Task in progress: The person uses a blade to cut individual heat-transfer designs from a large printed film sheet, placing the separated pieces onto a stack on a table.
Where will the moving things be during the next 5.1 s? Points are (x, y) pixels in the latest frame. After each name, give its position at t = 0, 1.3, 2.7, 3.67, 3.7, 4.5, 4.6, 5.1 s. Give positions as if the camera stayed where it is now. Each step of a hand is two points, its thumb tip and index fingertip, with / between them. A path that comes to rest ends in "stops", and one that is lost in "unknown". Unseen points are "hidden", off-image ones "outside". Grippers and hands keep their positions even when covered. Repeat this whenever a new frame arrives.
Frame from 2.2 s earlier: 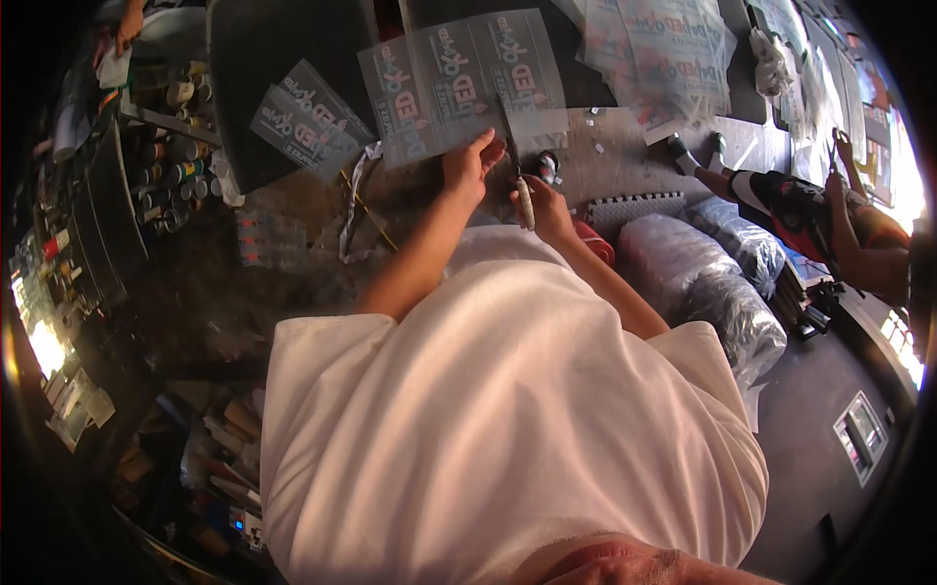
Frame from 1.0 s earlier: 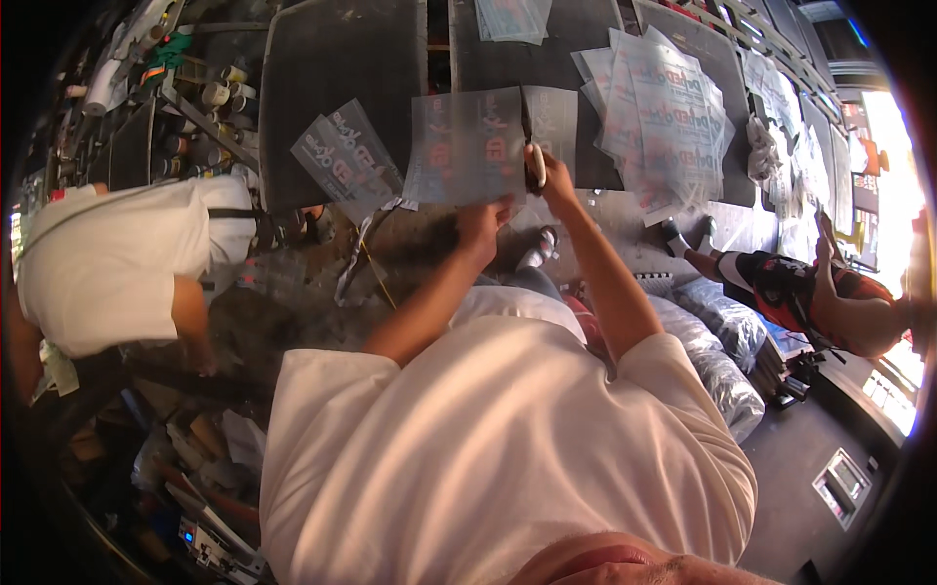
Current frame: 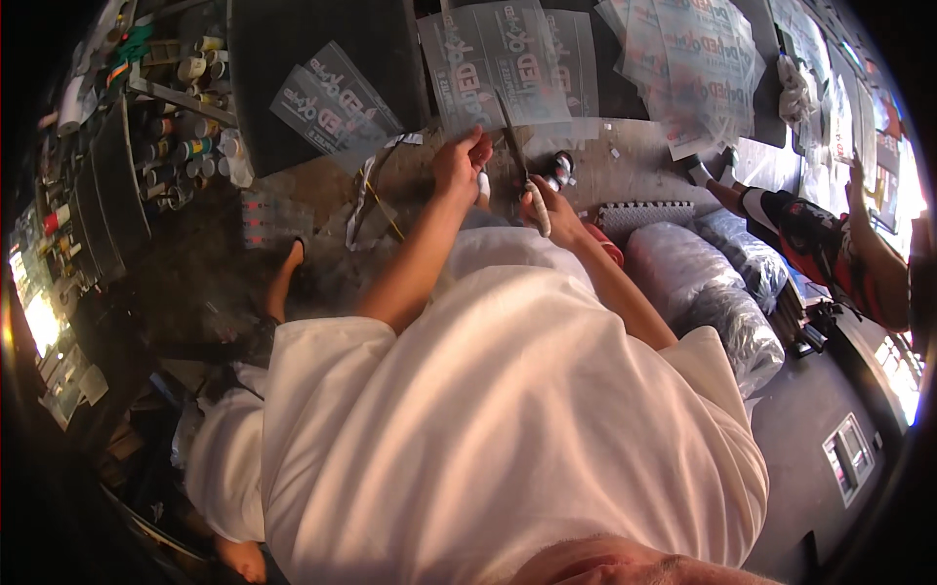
large scissors with white wrapped handle: (523, 170) (516, 177) (511, 50) (641, 181) (648, 183) (695, 147) (696, 152) (709, 173)
printed transfer film sheet: (493, 67) (491, 73) (461, 69) hidden hidden hidden hidden hidden
pair of cut transfer strips: (572, 73) (572, 73) (572, 73) (566, 64) (581, 60) outside stops
left hand: (477, 129)/(477, 132) (477, 134)/(480, 137) (465, 133)/(472, 134) (542, 114)/(540, 125) (546, 104)/(544, 113) outside outside (676, 108)/(648, 78)
right hand: (522, 200)/(519, 185) (514, 201)/(509, 187) (505, 62)/(503, 67) (644, 204)/(641, 190) (651, 204)/(647, 190) (693, 168)/(688, 158) (691, 171)/(687, 162) (700, 191)/(695, 178)

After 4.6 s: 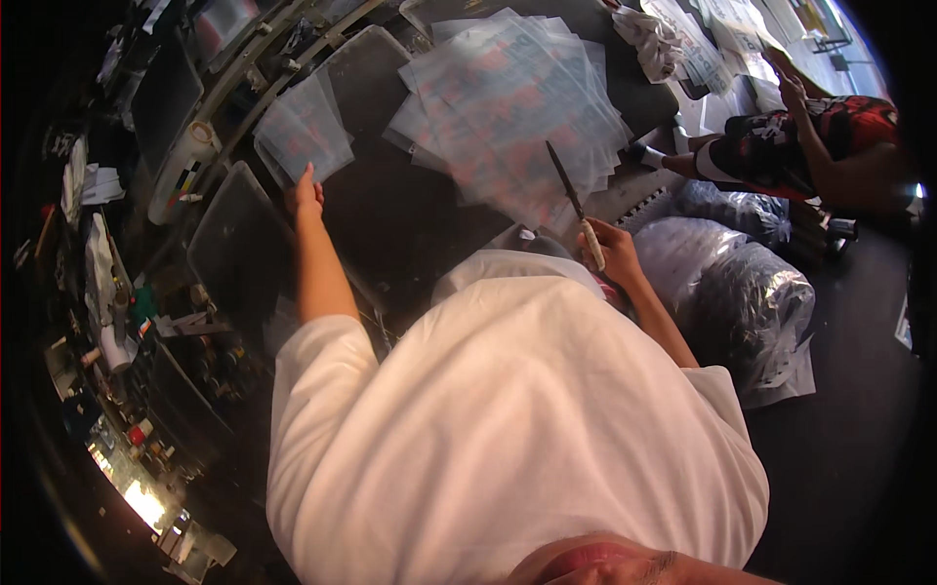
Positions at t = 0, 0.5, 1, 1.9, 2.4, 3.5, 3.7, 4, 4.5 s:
large scissors with white wrapped handle: (578, 211) (598, 224) (588, 251) (505, 320) (466, 315) (465, 308) (462, 311) (451, 303) (410, 240)
printed transfer film sheet: hidden (508, 121) (498, 118) (374, 287) (381, 274) (389, 275) (389, 279) (387, 280) (376, 293)
left hand: (310, 169)/(313, 182) (546, 174)/(506, 167) (467, 175)/(460, 176) (422, 320)/(428, 331) (414, 297)/(418, 296) (424, 298)/(426, 295) stops
right hand: (578, 237)/(579, 222) (594, 251)/(590, 236) (595, 273)/(585, 260) (514, 344)/(507, 329) (470, 340)/(469, 315) (472, 331)/(468, 312) (468, 331)/(464, 312) (455, 321)/(455, 306) (412, 257)/(418, 254)

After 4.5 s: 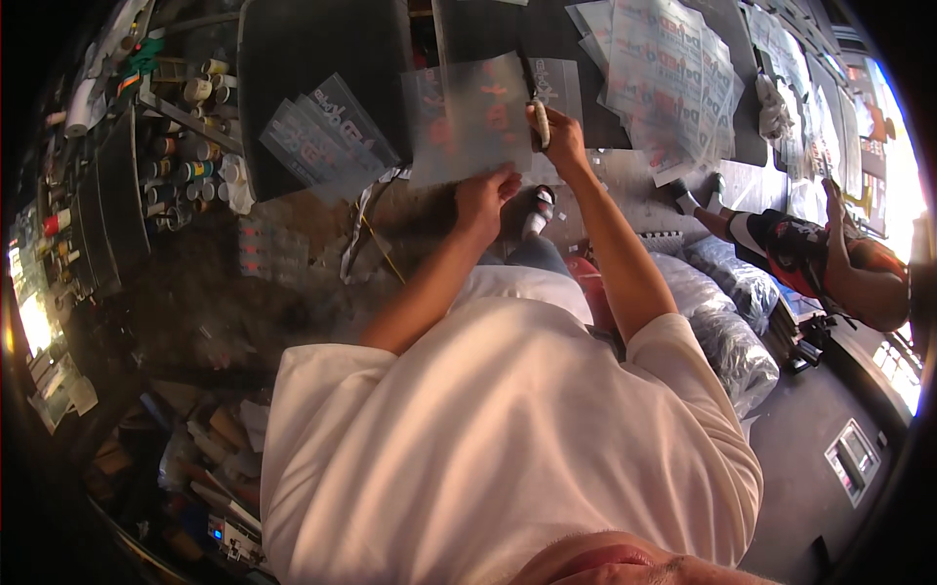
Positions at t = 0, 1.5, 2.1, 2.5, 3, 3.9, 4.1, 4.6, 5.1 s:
large scissors with white wrapped handle: (534, 97) (512, 210) (507, 198) (512, 187) (504, 162) (506, 75) (526, 106) (611, 175) (679, 175)
printed transfer film sheet: (468, 120) (479, 106) (476, 104) (485, 112) (482, 116) (410, 119) (345, 132) (332, 142) hidden
pair of cut transfer strips: (556, 105) (556, 105) (556, 105) (556, 105) (556, 105) (556, 105) (556, 105) (556, 105) outside
left hand: (507, 166)/(508, 165) (481, 159)/(485, 160) (484, 159)/(485, 162) (485, 164)/(485, 164) (481, 170)/(486, 170) (428, 144)/(430, 157) (367, 172)/(371, 184) (497, 159)/(498, 173) outside
right hand: (529, 111)/(527, 116) (507, 233)/(510, 216) (504, 224)/(510, 205) (507, 210)/(511, 194) (502, 180)/(501, 172) (502, 89)/(496, 97) (527, 119)/(519, 122) (608, 202)/(604, 193) (681, 202)/(677, 189)

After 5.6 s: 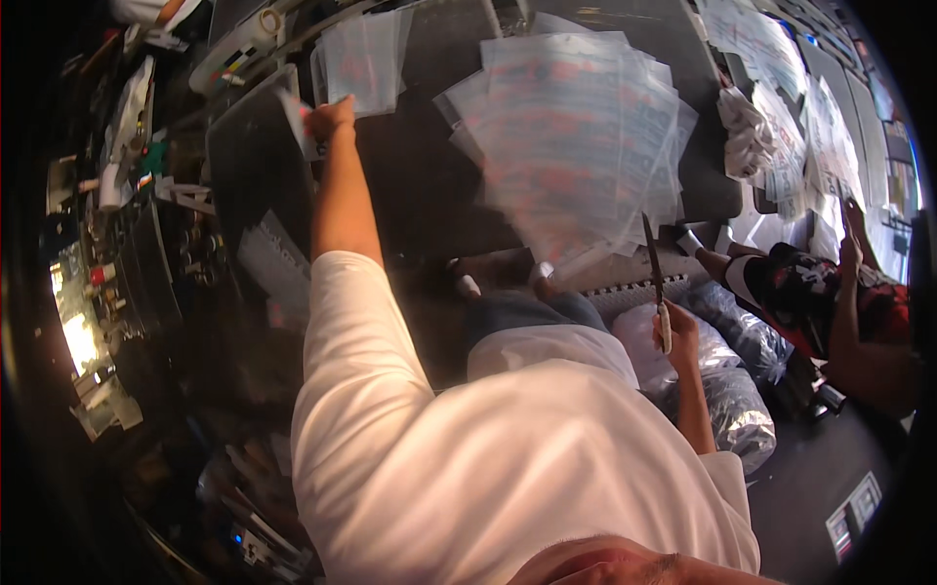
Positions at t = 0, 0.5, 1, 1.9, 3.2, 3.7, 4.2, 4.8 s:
large scissors with white wrapped handle: (659, 290) (626, 259) (576, 270) (563, 279) (400, 232) (421, 250) (444, 253) (476, 304)
printed transfer film sheet: hidden (561, 150) (561, 150) (465, 193) (458, 201) stops
small stack of cut transfers: (278, 266) (278, 266) (278, 266) (278, 266) (262, 270) (278, 260) (282, 238) (254, 140)
left hand: (349, 94)/(336, 109) (344, 141)/(309, 150) (493, 196)/(479, 192) (400, 190)/(391, 188) (280, 263)/(284, 262) (307, 274)/(317, 270) (310, 252)/(307, 247) (265, 152)/(253, 157)
right hand: (653, 319)/(654, 301) (624, 291)/(627, 267) (560, 301)/(568, 281) (566, 310)/(572, 285) (404, 249)/(401, 231) (421, 271)/(429, 248) (448, 277)/(456, 254) (472, 329)/(479, 309)

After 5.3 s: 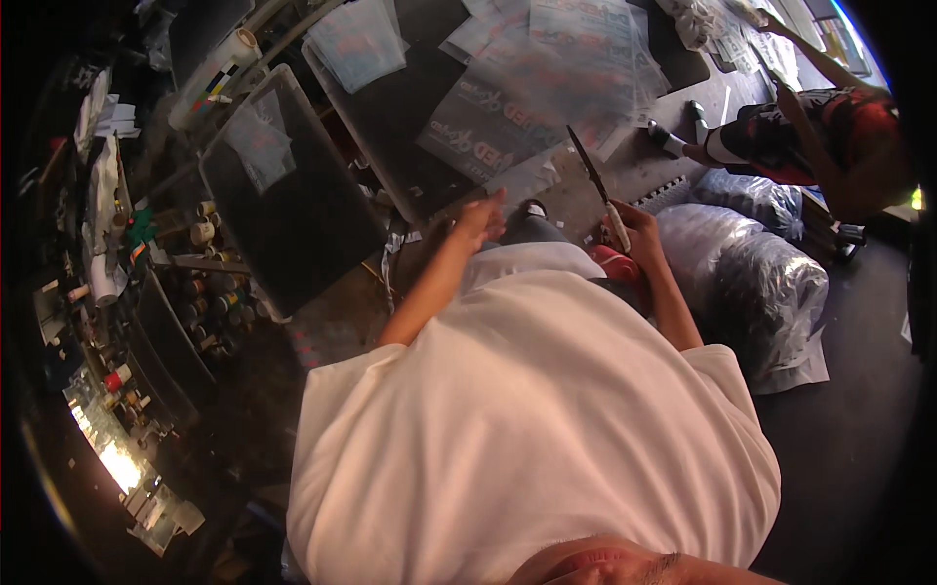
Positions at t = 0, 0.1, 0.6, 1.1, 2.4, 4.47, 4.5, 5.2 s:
large scissors with white wrapped handle: (603, 195) (609, 196) (552, 208) (518, 246) (466, 246) (432, 130) (439, 133) (477, 266)
printed transfer film sheet: (490, 124) (490, 127) (409, 158) (384, 185) (380, 191) (369, 204) (369, 204) (386, 188)
left hand: (498, 194)/(496, 203) (495, 183)/(493, 189) (365, 226)/(364, 227) (355, 262)/(372, 274) (428, 216)/(435, 216) (446, 220)/(448, 226) (447, 217)/(450, 224) (413, 233)/(415, 234)
right hand: (606, 220)/(606, 203) (615, 218)/(612, 205) (565, 226)/(561, 227) (529, 269)/(528, 256) (465, 274)/(470, 251) (430, 152)/(432, 149) (435, 157)/(438, 150) (475, 290)/(475, 276)

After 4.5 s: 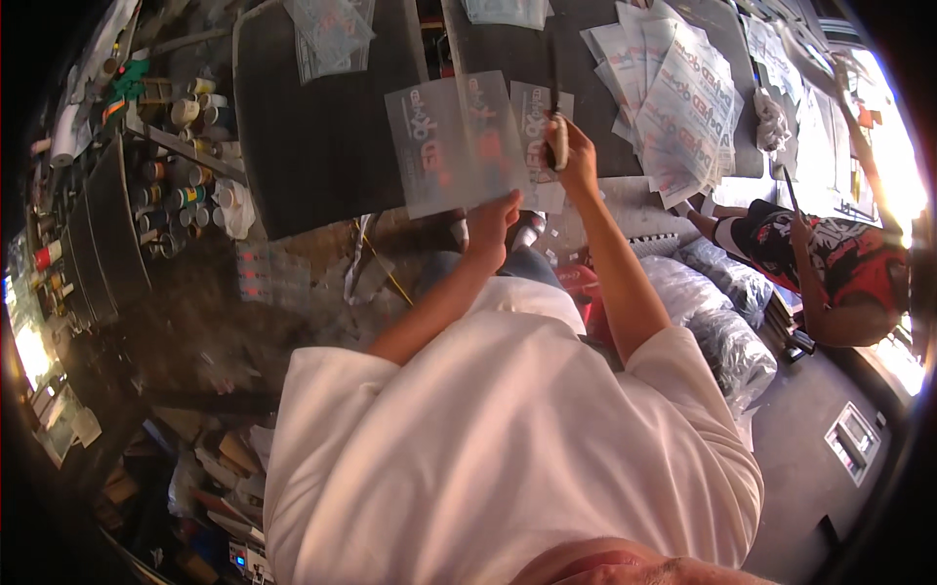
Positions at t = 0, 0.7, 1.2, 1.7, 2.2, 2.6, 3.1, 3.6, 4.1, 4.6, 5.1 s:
large scissors with white wrapped handle: (555, 110) (527, 255) (518, 243) (512, 239) (512, 238) (514, 234) (512, 224) (509, 200) (512, 133) (598, 189) (615, 214)
printed transfer film sheet: (457, 145) (485, 137) (482, 135) (482, 138) (482, 136) (483, 137) (485, 139) (482, 144) (463, 155) (459, 155) (452, 158)
left hand: (517, 194)/(514, 202) (471, 194)/(471, 196) (470, 188)/(468, 190) (473, 191)/(472, 193) (473, 190)/(471, 192) (472, 190)/(471, 191) (474, 194)/(474, 195) (477, 202)/(476, 201) (476, 214)/(475, 215) (441, 198)/(445, 198) (433, 195)/(438, 195)
right hand: (544, 131)/(540, 124) (521, 280)/(518, 264) (513, 274)/(514, 247) (504, 264)/(509, 243) (506, 264)/(505, 243) (508, 259)/(508, 241) (508, 247)/(507, 230) (501, 223)/(507, 207) (506, 149)/(502, 145) (587, 209)/(587, 193) (605, 234)/(610, 218)

